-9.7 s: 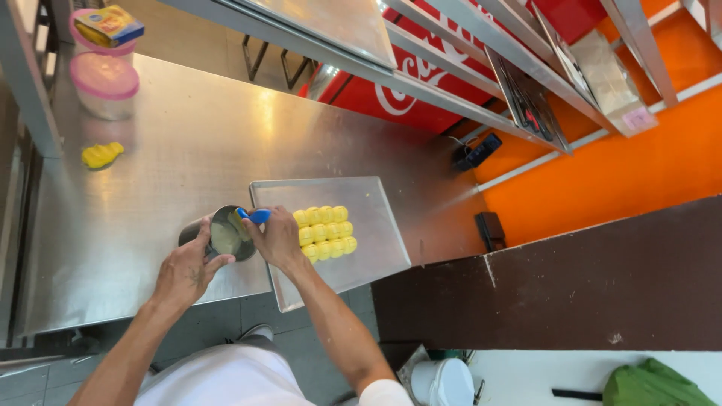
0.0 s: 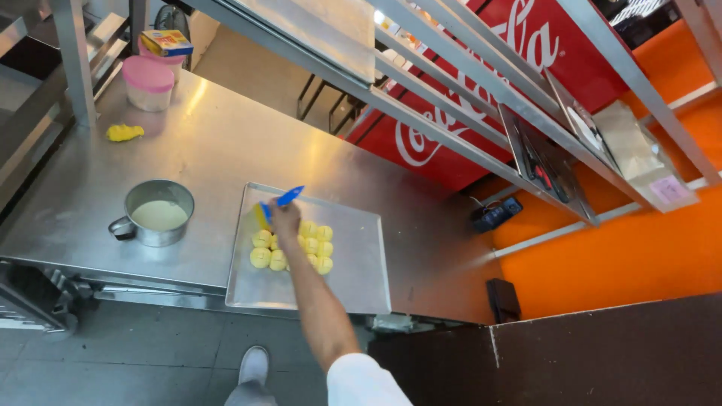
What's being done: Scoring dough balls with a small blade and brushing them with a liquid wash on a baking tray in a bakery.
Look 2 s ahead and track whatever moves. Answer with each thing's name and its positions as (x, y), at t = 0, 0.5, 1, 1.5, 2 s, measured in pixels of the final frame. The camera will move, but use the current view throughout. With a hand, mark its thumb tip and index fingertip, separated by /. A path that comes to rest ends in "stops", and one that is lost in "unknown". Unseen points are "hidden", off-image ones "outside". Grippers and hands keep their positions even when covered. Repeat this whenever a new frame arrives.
blue pastry brush: (274, 205) (231, 257) (184, 194) stops
metal baking tray with dough balls: (310, 251) (310, 251) (310, 251) (322, 269) (355, 305)
right hand: (275, 209)/(280, 212) (232, 248)/(230, 246) (201, 206)/(202, 199) (316, 399)/(310, 400) (399, 382)/(394, 382)

